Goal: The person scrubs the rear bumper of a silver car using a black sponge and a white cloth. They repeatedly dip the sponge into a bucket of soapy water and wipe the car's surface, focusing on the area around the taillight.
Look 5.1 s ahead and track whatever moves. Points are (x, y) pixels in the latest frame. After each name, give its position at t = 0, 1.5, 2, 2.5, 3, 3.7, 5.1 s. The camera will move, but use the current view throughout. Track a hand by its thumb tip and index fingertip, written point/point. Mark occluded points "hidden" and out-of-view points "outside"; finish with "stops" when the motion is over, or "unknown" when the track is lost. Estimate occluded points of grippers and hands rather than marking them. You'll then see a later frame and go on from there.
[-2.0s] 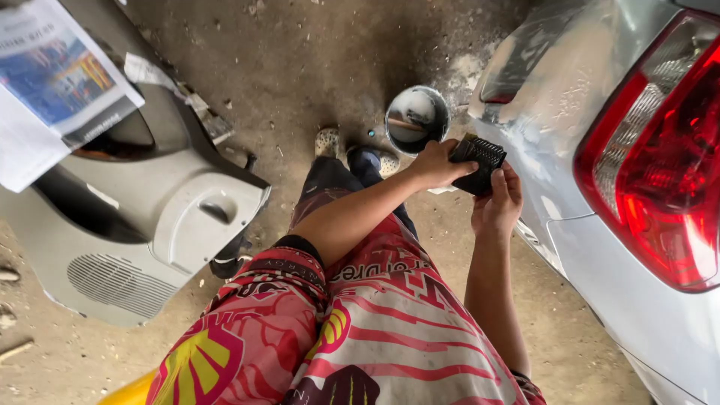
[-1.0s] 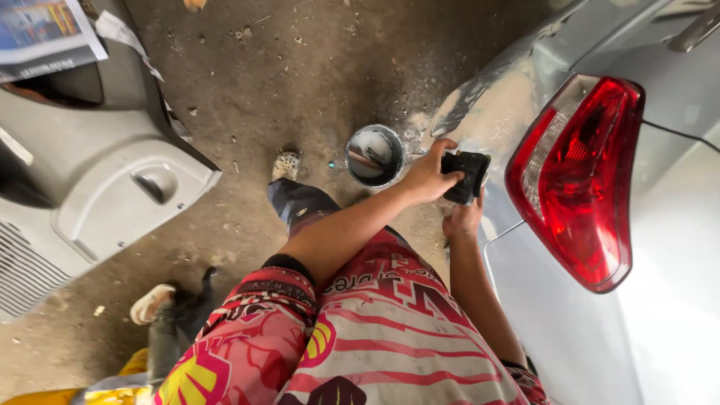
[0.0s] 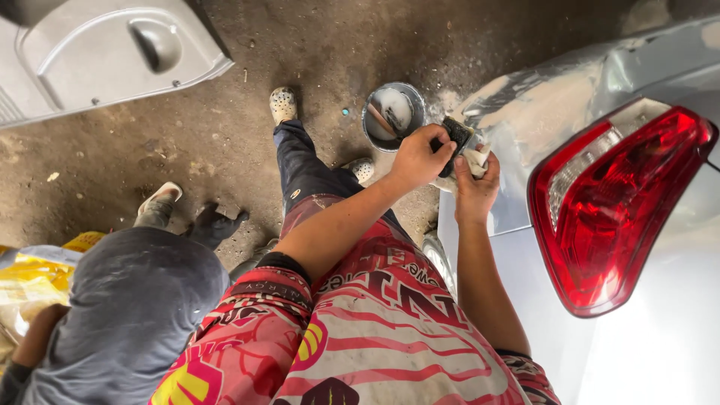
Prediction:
black sanding sponge block: (451, 144) (384, 94) (391, 111) (393, 114) (437, 99) (566, 140) (563, 134)
off-white cloth: (477, 161) hidden hidden hidden (500, 94) (654, 144) (708, 130)
left hand: (453, 147)/(442, 141) (385, 94)/(380, 93) (392, 111)/(387, 109) (392, 112)/(387, 112) (438, 96)/(431, 95) (567, 153)/(580, 136) (564, 152)/(591, 131)

